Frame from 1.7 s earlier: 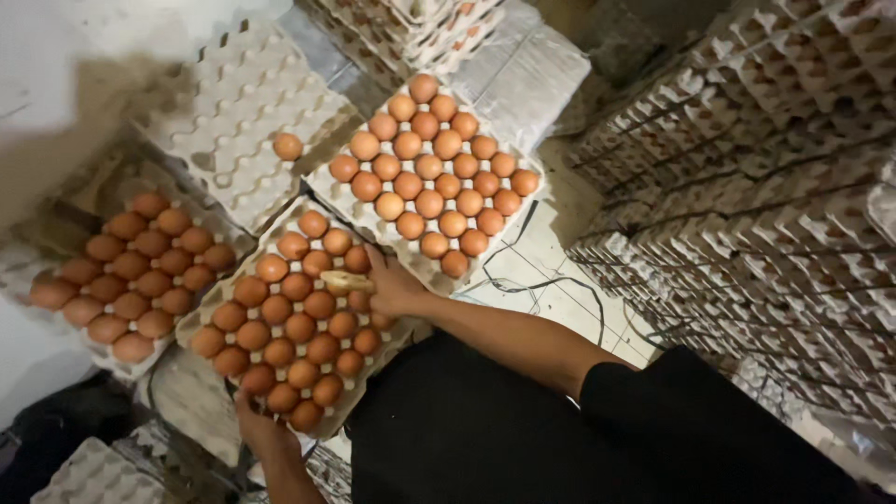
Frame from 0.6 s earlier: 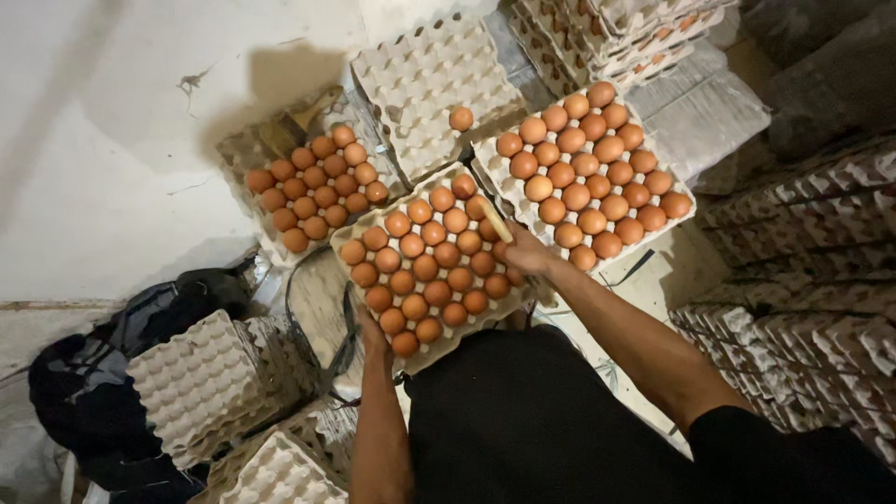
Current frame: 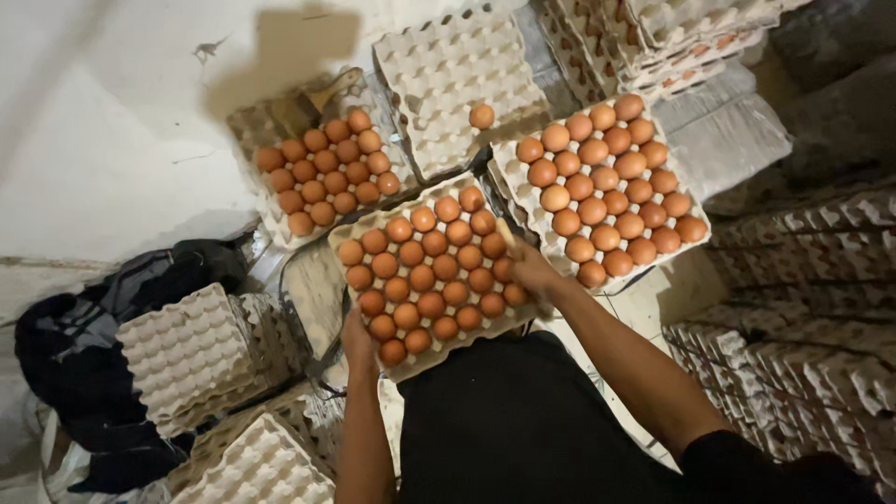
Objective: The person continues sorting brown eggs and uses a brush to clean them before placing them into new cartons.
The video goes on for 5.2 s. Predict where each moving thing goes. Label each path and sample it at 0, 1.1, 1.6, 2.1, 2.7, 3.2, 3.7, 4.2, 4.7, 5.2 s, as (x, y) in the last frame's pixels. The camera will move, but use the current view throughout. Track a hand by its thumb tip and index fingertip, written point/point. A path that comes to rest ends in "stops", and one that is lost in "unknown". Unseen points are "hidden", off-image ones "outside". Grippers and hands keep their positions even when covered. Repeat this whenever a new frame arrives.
cardboard tray full of brown eggs: (431, 276) (604, 198) (640, 177) (627, 178) stops
wooden-handled paintbrush: (505, 234) (738, 165) (765, 139) (735, 141) (746, 194) (499, 248) (504, 243) (588, 224) (601, 227) (599, 228)
left hand: (356, 306)/(364, 310) (546, 261)/(513, 232) (595, 233)/(547, 215) (556, 229)/(538, 217) (517, 270)/(514, 262) (426, 349)/(422, 343) (462, 315)/(463, 319) (484, 268)/(482, 262) (485, 256)/(476, 255) (490, 256)/(485, 247)
right hand: (504, 278)/(496, 248) (707, 208)/(690, 177) (744, 185)/(719, 156) (724, 180)/(705, 158) (761, 177)/(765, 139) (480, 263)/(484, 265) (492, 243)/(486, 237) (586, 219)/(579, 204) (592, 222)/(587, 211) (587, 228)/(581, 216)

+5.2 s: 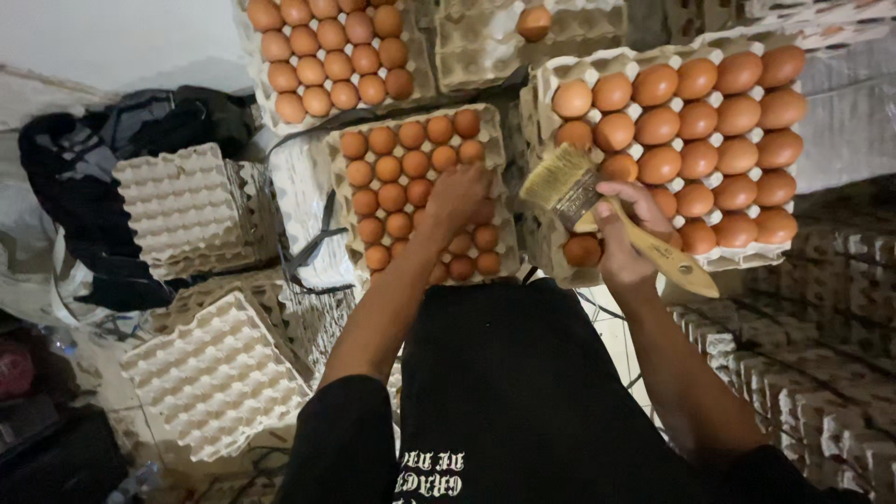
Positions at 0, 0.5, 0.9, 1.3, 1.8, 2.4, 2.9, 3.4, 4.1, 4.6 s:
wooden-handled paintbrush: (616, 217) (597, 225) (565, 225) (550, 226) (435, 199) (429, 166) (497, 223) (494, 231) stops
brown egg: (392, 196) (392, 196) (392, 196) (392, 196) (392, 196) (392, 196) (392, 196) (392, 196) (394, 195) (353, 245)
left hand: (494, 198)/(492, 186) (441, 266)/(440, 262) (445, 257)/(436, 268) (421, 266)/(415, 273) (355, 353)/(328, 343) (381, 250)/(365, 240) (397, 203)/(379, 199) (415, 208)/(386, 193) (414, 206)/(381, 195) (326, 233)/(348, 216)
right hand: (602, 213)/(601, 195) (585, 217)/(584, 203) (552, 221)/(549, 202) (533, 219)/(529, 201) (422, 290)/(440, 285) (416, 191)/(421, 188) (477, 225)/(473, 212) (476, 239)/(469, 219) (460, 239)/(464, 223) (459, 235)/(465, 217)

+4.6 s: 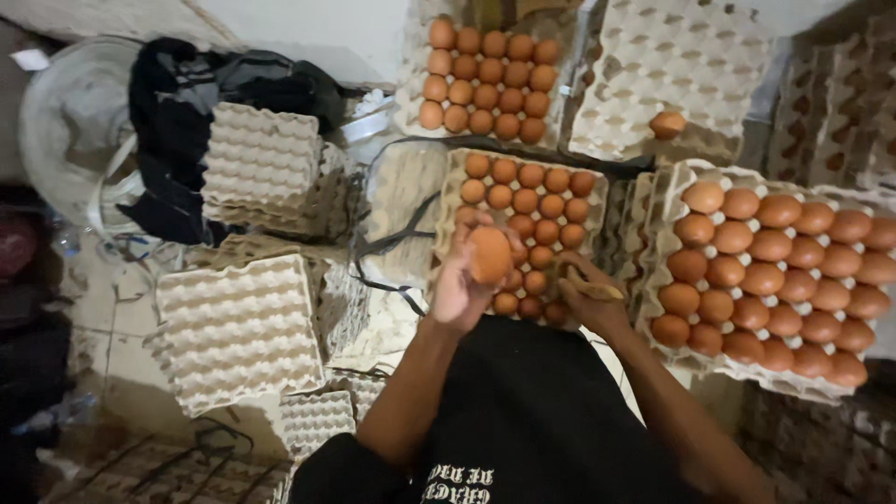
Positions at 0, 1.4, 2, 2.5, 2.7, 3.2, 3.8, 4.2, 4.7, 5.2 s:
wooden-handled paintbrush: (585, 286) (585, 284) (621, 296) (647, 310) (651, 306) (533, 174) (514, 286) (499, 283) (492, 303) (515, 312)
empty cardboard egg tray: (239, 333) (239, 333) (239, 333) (239, 333) (239, 333) (239, 333) (239, 333) (239, 333) (239, 333) (265, 315)
brown egg: (489, 255) (474, 239) (562, 207) (649, 119) (645, 129) stops
left hand: (475, 235)/(494, 228) (452, 232)/(492, 243) (577, 231)/(554, 193) (648, 137)/(658, 103) (620, 159)/(608, 132) (440, 296)/(435, 288) (438, 300)/(434, 287) (441, 295)/(439, 285) (327, 369)/(327, 398) (291, 379)/(291, 390)
right hand: (559, 281)/(564, 268) (555, 281)/(557, 265) (593, 289)/(591, 269) (614, 302)/(607, 281) (617, 295)/(605, 281) (505, 239)/(500, 231) (514, 290)/(502, 266) (534, 295)/(527, 289) (485, 316)/(467, 297) (528, 333)/(529, 319)

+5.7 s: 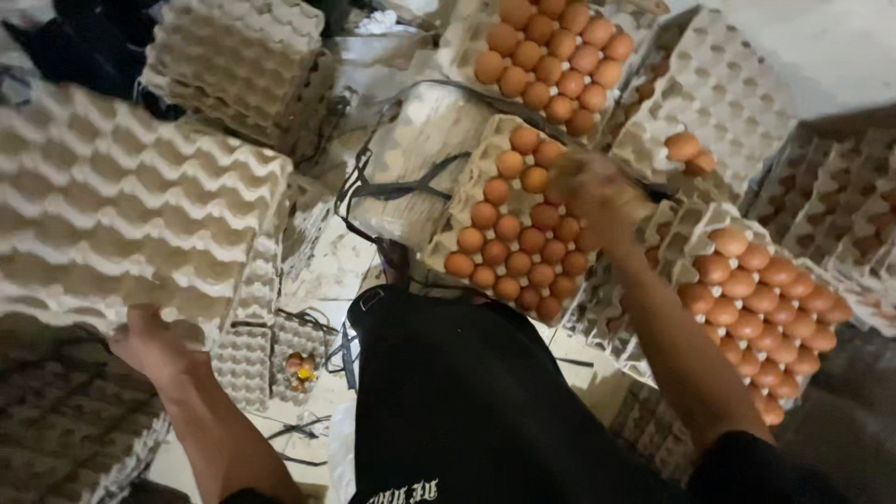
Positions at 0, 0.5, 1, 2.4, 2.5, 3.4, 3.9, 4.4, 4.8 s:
wooden-handled paintbrush: (602, 185) (576, 238) (505, 290) (630, 187) (630, 194) (570, 190) (738, 391) (823, 433) (728, 380)
empty cardboard egg tray: (133, 213) (168, 200) (200, 161) (373, 205) (373, 210) (317, 211) (642, 245) (768, 339) (760, 329)
left hand: (150, 312)/(136, 313) (171, 321)/(97, 328) (218, 267)/(144, 270) (282, 270)/(268, 242) (283, 272)/(266, 248) (224, 312)/(210, 286) (513, 233)/(527, 224) (682, 330)/(661, 308) (595, 294)/(587, 284)
right hand: (566, 189)/(574, 200) (569, 231)/(573, 243) (488, 291)/(471, 266) (611, 183)/(613, 179) (598, 202)/(601, 198) (567, 206)/(556, 180) (733, 368)/(719, 346) (818, 410)/(816, 401) (803, 401)/(817, 393)

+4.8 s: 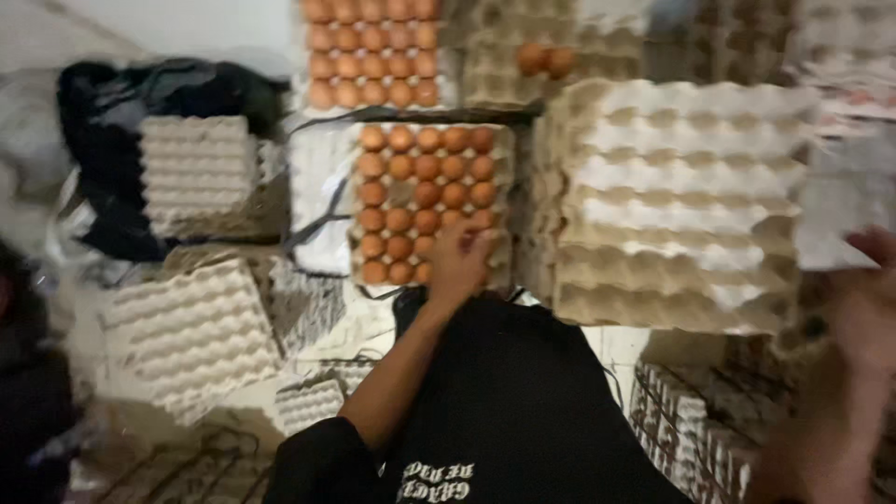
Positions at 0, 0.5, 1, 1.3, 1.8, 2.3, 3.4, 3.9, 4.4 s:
wooden-handled paintbrush: (673, 273) (480, 257) (491, 249) (442, 250) (437, 289) (473, 281) (503, 277) (430, 244) (596, 295)
brown egg: (374, 272) (383, 268) (382, 268) (377, 264) hidden hidden hidden (370, 259) (472, 240)
brown egg: (371, 220) (371, 220) (371, 220) (371, 220) (371, 220) (371, 220) (356, 210) (355, 219) (439, 210)
left hand: (485, 244)/(481, 237) (389, 276)/(375, 267) (388, 283)/(378, 263) (372, 263)/(389, 244) (375, 255)/(387, 245) (392, 250)/(372, 251) (391, 228)/(357, 204) (376, 240)/(359, 209) (458, 246)/(441, 204)
right hand: (827, 258)/(843, 241) (451, 255)/(447, 246) (452, 255)/(459, 243) (406, 264)/(420, 260) (392, 278)/(393, 266) (433, 275)/(444, 265) (460, 266)/(470, 257) (432, 236)/(439, 224) (546, 267)/(564, 246)

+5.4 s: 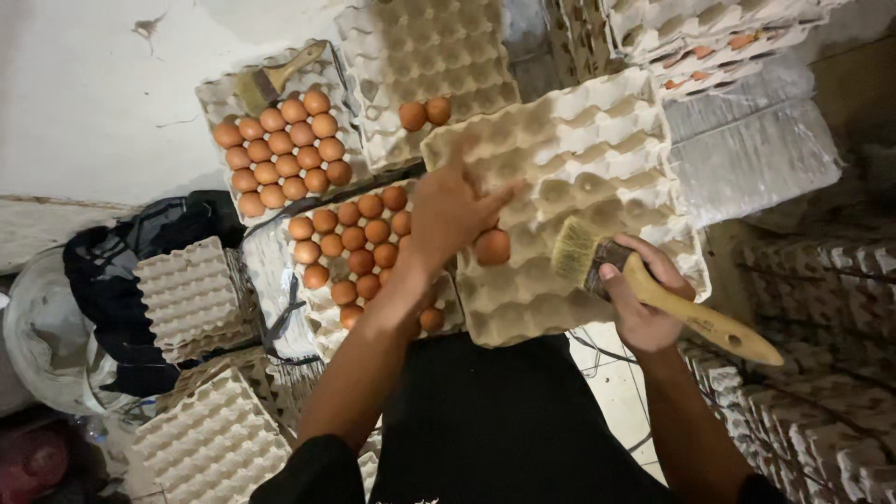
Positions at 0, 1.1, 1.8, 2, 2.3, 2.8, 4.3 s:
wooden-handled paintbrush: (658, 291) (386, 288) (377, 311) (377, 318) (341, 283) (378, 293) (472, 354)
brown egg: (315, 276) (300, 293) hidden hidden hidden (312, 286) (417, 178)
brown egg: (300, 228) (300, 228) (300, 228) (300, 228) (300, 228) (300, 228) (387, 161)
left hand: (523, 199)/(479, 147) (291, 299)/(300, 279) (310, 259)/(305, 264) (313, 260)/(309, 263) (296, 296)/(308, 289) (293, 262)/(295, 249) (421, 197)/(389, 149)
right hand: (608, 271)/(623, 247) (351, 275)/(365, 294) (340, 318)/(357, 311) (342, 324)/(353, 313) (297, 314)/(312, 295) (325, 301)/(352, 286) (428, 349)/(433, 322)

